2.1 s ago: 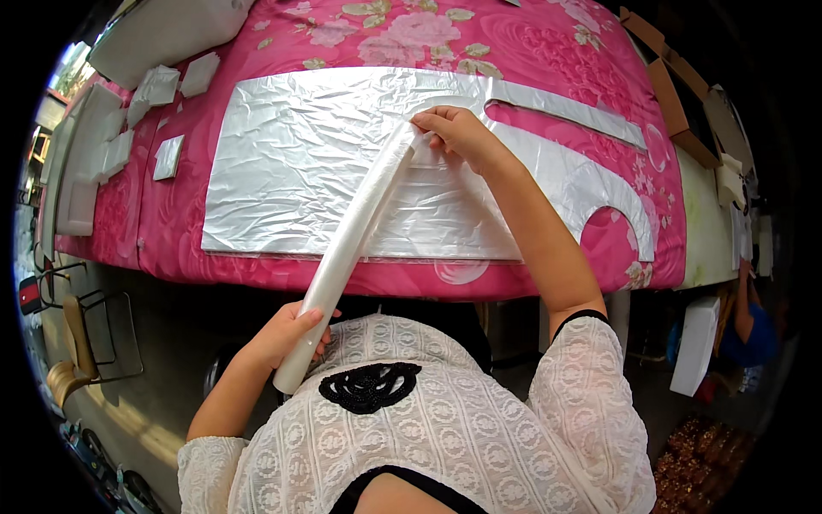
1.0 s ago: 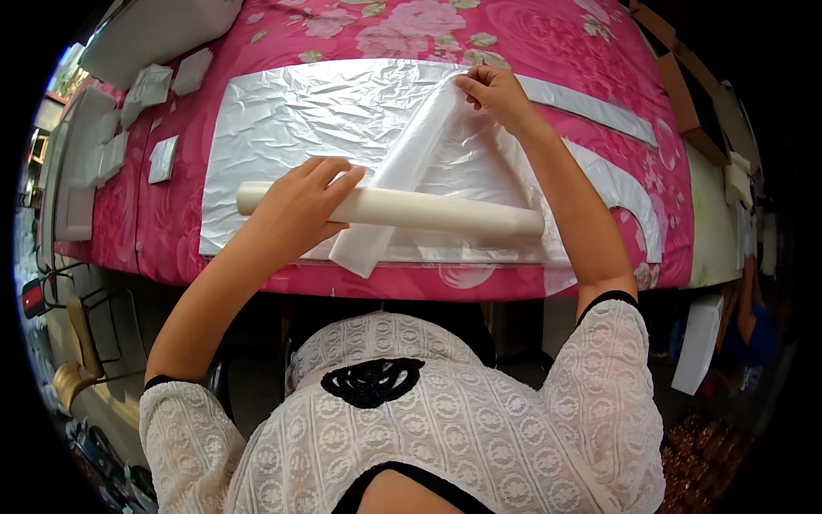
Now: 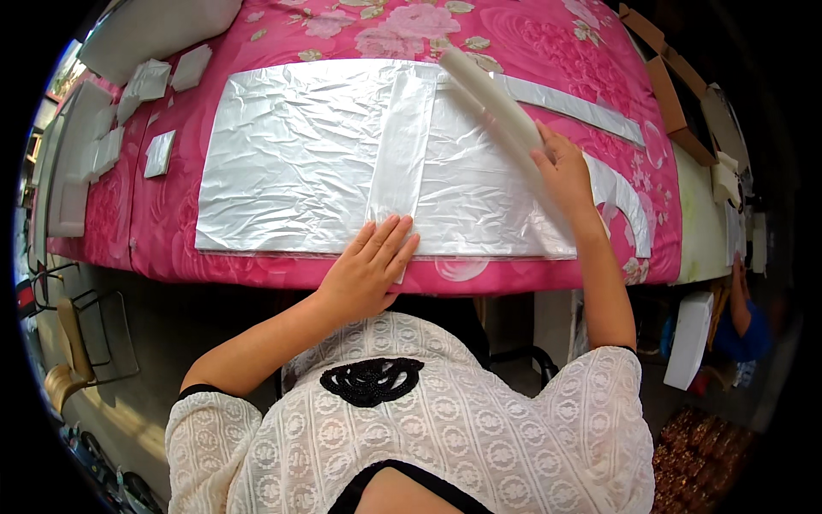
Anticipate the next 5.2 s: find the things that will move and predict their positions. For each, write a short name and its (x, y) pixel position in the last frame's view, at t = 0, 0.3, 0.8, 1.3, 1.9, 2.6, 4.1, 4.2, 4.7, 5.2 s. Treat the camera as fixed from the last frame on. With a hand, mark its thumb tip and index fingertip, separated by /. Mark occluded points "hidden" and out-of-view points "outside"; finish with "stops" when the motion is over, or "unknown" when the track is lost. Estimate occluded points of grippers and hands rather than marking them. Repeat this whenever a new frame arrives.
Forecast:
white plastic tube: (518, 132) (409, 194) (426, 87) stops
thin translucent plastic apron: (399, 167) (398, 166) (398, 198) (399, 211) (402, 174) (406, 166) (402, 177) (405, 179) (392, 177) (359, 223)
left hand: (395, 288)/(413, 235) (402, 287)/(420, 250) (378, 292)/(395, 266) (376, 269)/(398, 227) (403, 221)/(396, 166) (378, 192)/(397, 169) (409, 193)/(393, 137) (420, 205)/(391, 144) (419, 205)/(383, 147) (355, 276)/(369, 287)
right hand: (534, 154)/(534, 125) (432, 203)/(406, 174) (430, 179)/(393, 160) (425, 236)/(410, 216) (414, 172)/(421, 188) (433, 179)/(407, 161) (407, 165)/(418, 183) (406, 163)/(417, 182) (416, 172)/(417, 147) (330, 225)/(328, 183)

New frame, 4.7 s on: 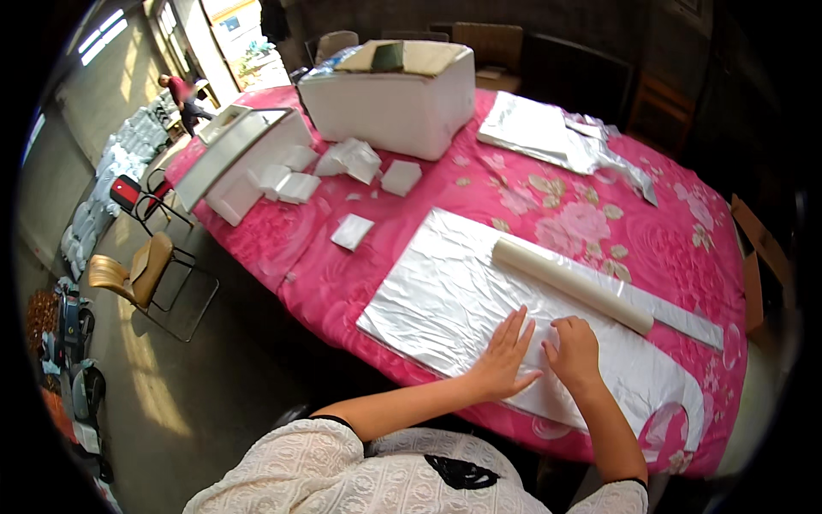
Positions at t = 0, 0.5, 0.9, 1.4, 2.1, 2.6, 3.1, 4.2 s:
white plastic tube: (574, 285) (574, 285) (574, 285) (574, 285) (574, 285) (574, 285) (580, 284) (600, 350)
thin translucent plastic apron: (536, 347) (496, 369) (437, 408) (386, 265) (372, 233) stops
thin translucent plastic apron: (536, 321) (536, 321) (536, 321) (536, 321) (555, 352) (559, 359) (562, 352) (589, 389)
left hand: (539, 372)/(532, 320) (463, 405)/(465, 418) (440, 406)/(430, 408) (376, 255)/(369, 243) (452, 301)/(466, 277) (488, 355)/(504, 318) (556, 316)/(583, 290) (574, 381)/(573, 382)
right hand: (545, 346)/(554, 328) (468, 361)/(478, 329) (439, 399)/(440, 379) (475, 391)/(478, 378) (463, 368)/(482, 337) (639, 388)/(659, 366) (573, 387)/(593, 359) (540, 437)/(556, 420)

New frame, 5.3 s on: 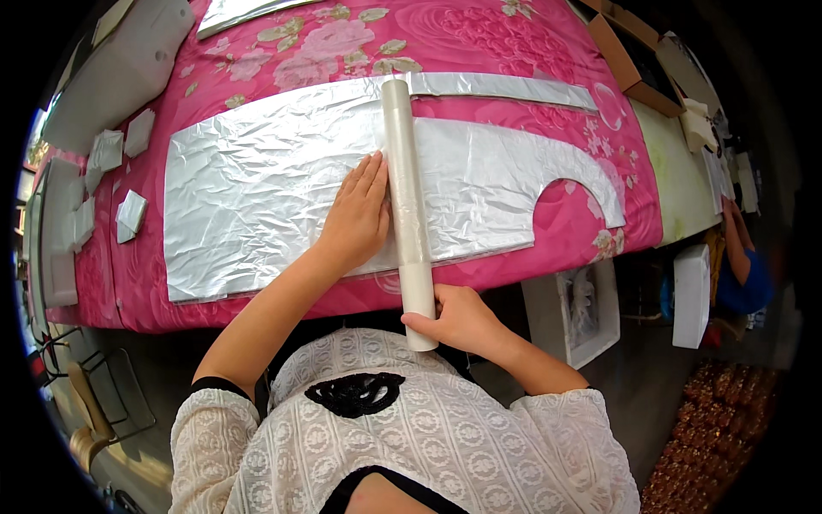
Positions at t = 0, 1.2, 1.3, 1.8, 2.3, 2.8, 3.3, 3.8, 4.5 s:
white plastic tube: (407, 212) (409, 208) (409, 208) (409, 208) (409, 208) (409, 208) (411, 212) (292, 229) (208, 251)
thin translucent plastic apron: (398, 193) (392, 176) (390, 174) (362, 155) (373, 155) (367, 156) (385, 167) (272, 199) (191, 205)
left hand: (381, 202)/(383, 162) (388, 207)/(386, 163) (388, 208)/(384, 163) (390, 207)/(385, 166) (390, 207)/(384, 164) (391, 210)/(384, 167) (382, 206)/(381, 162) (200, 245)/(207, 225) (233, 319)/(215, 303)
right hand: (401, 318)/(421, 308) (561, 47)/(545, 37) (503, 24)/(486, 14) (202, 279)/(203, 271) (402, 105)/(426, 67) (550, 84)/(572, 70) (445, 241)/(440, 191) (253, 365)/(236, 343) (178, 246)/(165, 212)

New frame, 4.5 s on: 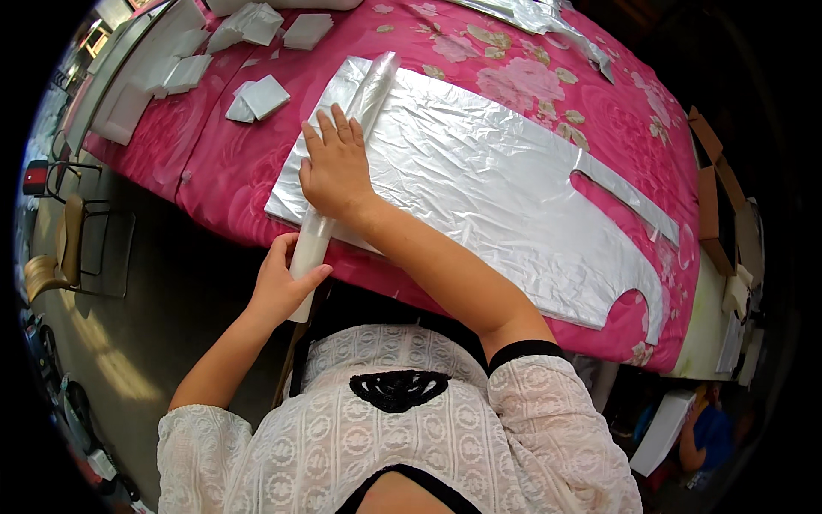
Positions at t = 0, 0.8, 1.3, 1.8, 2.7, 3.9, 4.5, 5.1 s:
white plastic tube: (334, 186) (422, 171) (444, 185) (446, 201) (400, 259) (431, 269) (490, 209) (595, 214)
thin translucent plastic apron: (353, 135) (446, 143) (468, 158) (478, 180) (444, 215) (503, 209) (509, 189) (500, 209)
left hand: (323, 264)/(305, 238) (417, 295)/(418, 267) (426, 316)/(438, 290) (379, 266)/(442, 323) (376, 315)/(372, 296) (390, 282)/(408, 249) (456, 320)/(481, 256) (456, 322)/(490, 262)
right hand: (302, 162)/(307, 122) (452, 205)/(414, 147) (442, 242)/(429, 205) (458, 287)/(430, 257) (389, 270)/(398, 256) (581, 161)/(576, 161) (556, 151)/(560, 144) (596, 246)/(609, 220)

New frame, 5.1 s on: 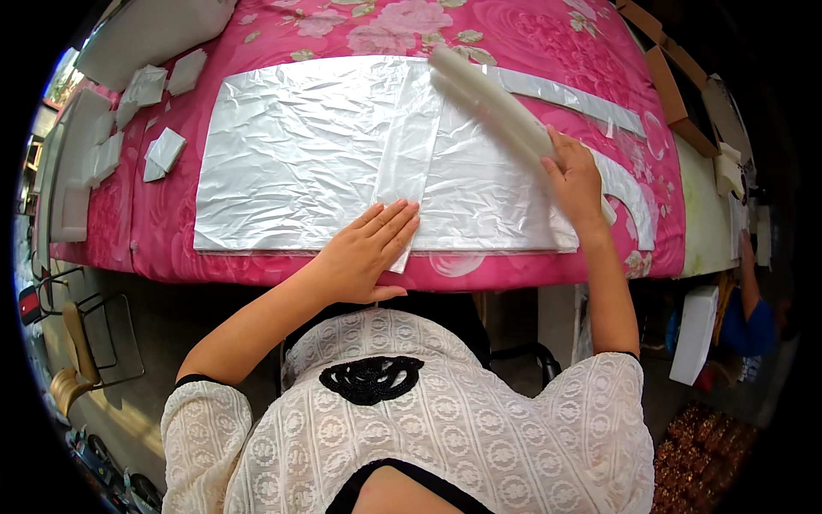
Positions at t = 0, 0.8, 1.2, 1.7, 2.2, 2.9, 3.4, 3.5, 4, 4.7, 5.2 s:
white plastic tube: (524, 128) (408, 88) stops
thin translucent plastic apron: (408, 161) (402, 197) (405, 204) (406, 193) (408, 157) (405, 152) (407, 156) (406, 161) (400, 203) (402, 171) (399, 168)
left hand: (406, 293)/(417, 220) (385, 289)/(410, 261) (383, 286)/(408, 255) (383, 199)/(383, 172) (423, 229)/(402, 169) (387, 193)/(400, 155) (394, 196)/(399, 187) (396, 204)/(398, 194) (387, 230)/(384, 188) (401, 191)/(391, 140) (430, 213)/(395, 144)
right hand: (540, 163)/(543, 130) (440, 150)/(412, 122) (428, 241)/(406, 220) (430, 187)/(429, 191) (421, 171)/(430, 186) (442, 170)/(411, 148) (438, 167)/(414, 150) (436, 172)/(413, 157) (423, 207)/(413, 198) (408, 174)/(425, 189) (433, 192)/(446, 172)

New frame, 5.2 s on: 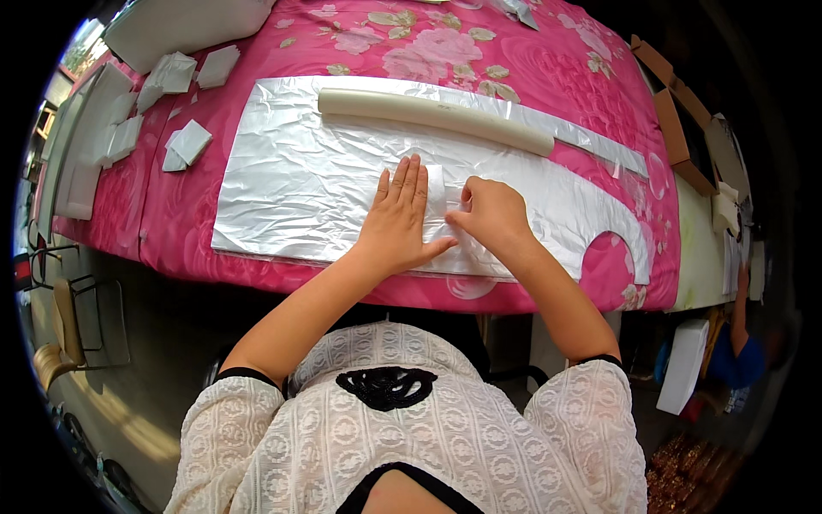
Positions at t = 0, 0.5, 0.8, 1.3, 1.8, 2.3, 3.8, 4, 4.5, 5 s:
white plastic tube: (439, 114) (439, 114) (439, 114) (439, 114) (423, 192) (477, 206) (479, 208) (482, 209) stops
thin translucent plastic apron: (430, 193) (333, 273) (267, 264) (191, 137) stops
thin translucent plastic apron: (452, 167) (452, 167) (452, 167) (452, 167) (452, 167) (495, 215) (486, 187) (482, 180) (449, 162) (461, 168)
left hand: (449, 238)/(424, 168) (336, 302)/(347, 304) (258, 253)/(256, 254) (202, 132)/(185, 114) (430, 233)/(421, 167) (497, 249)/(503, 200) (456, 229)/(465, 184) (456, 228)/(467, 184) (458, 228)/(468, 184) (459, 228)/(472, 176)
right hand: (453, 218)/(467, 199) (318, 267)/(313, 228) (312, 277)/(305, 238) (401, 199)/(400, 158) (450, 224)/(456, 189) (630, 237)/(633, 233) (491, 211)/(490, 216) (501, 113)/(492, 115) (269, 178)/(283, 131) (488, 228)/(485, 193)

